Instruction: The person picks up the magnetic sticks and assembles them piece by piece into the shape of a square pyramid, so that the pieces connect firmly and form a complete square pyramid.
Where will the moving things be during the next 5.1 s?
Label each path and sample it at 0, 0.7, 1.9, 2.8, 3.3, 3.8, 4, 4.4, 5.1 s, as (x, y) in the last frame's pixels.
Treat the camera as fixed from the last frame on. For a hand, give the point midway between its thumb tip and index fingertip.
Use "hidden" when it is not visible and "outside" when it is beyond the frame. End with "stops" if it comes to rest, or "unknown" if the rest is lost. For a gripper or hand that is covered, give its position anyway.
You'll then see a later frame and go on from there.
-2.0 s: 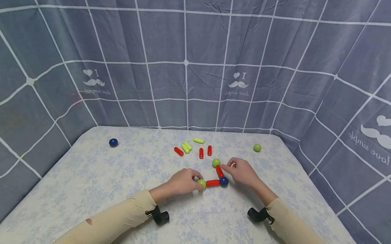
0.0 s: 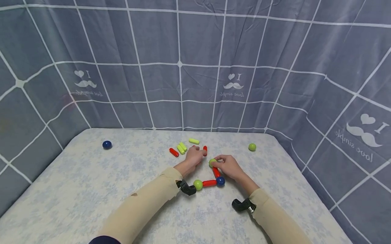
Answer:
red magnetic stick: (205, 150) (205, 150) (204, 154) (204, 163) stops
left hand: (200, 150) (203, 151) (200, 157) (198, 164) (197, 164) (179, 158) (166, 154) (147, 149) (113, 140)

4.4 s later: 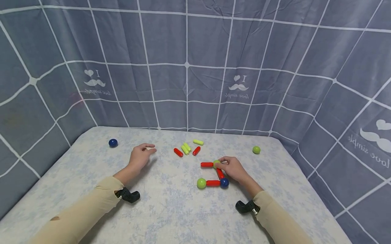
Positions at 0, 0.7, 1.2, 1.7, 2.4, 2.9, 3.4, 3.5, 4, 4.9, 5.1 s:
dark blue magnetic ball: (113, 143) (113, 143) (113, 143) (114, 143) (123, 144) (140, 147) (156, 152) (159, 153) (173, 159) (194, 164) (197, 165)
left hand: (153, 148) (119, 139) (109, 140) (110, 142) (120, 143) (137, 145) (154, 151) (157, 152) (172, 159) (194, 164) (196, 164)

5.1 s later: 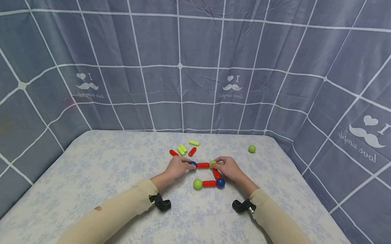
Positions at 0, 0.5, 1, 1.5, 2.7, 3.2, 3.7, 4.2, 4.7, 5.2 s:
red magnetic stick: (192, 152) (192, 152) (192, 152) (193, 151) (194, 150) (191, 151) (188, 157) (186, 166) (188, 172) (194, 173)
left hand: (192, 164) (192, 161) (191, 154) (190, 150) (191, 156) (188, 156) (183, 162) (182, 170) (184, 175) (189, 176)

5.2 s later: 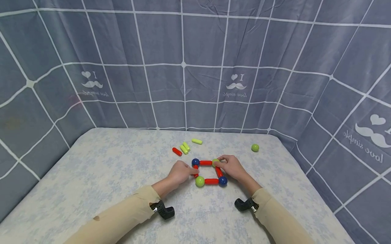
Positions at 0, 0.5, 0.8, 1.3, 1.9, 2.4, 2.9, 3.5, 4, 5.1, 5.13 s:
left hand: (192, 174) (194, 174) (193, 175) (192, 175) (189, 167) (190, 168) (190, 167) (180, 155) (176, 152) (180, 156) (180, 156)

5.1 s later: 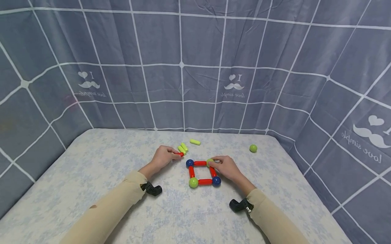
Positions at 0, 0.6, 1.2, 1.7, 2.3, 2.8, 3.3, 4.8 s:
red magnetic stick: (200, 163) (200, 164) (200, 164) (200, 163) (200, 164) (201, 164) (205, 164) (211, 172)
red magnetic stick: (180, 155) (182, 157) (187, 164) (193, 169) (195, 174) (195, 174) (190, 168) (192, 158)
dark blue magnetic ball: (190, 163) (190, 164) (191, 163) (189, 163) (189, 163) (190, 164) (196, 160) (209, 162)
left hand: (178, 157) (180, 157) (186, 164) (191, 168) (193, 172) (194, 182) (187, 175) (186, 162)
right hand: (206, 162) (206, 162) (206, 162) (206, 162) (206, 162) (205, 161) (211, 169) (205, 162)

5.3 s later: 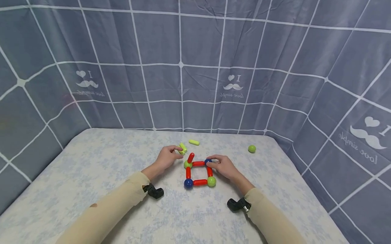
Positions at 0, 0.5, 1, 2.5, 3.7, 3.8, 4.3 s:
yellow-green magnetic stick: (181, 150) (181, 150) (181, 151) (183, 151) (182, 155) (182, 156) (183, 161)

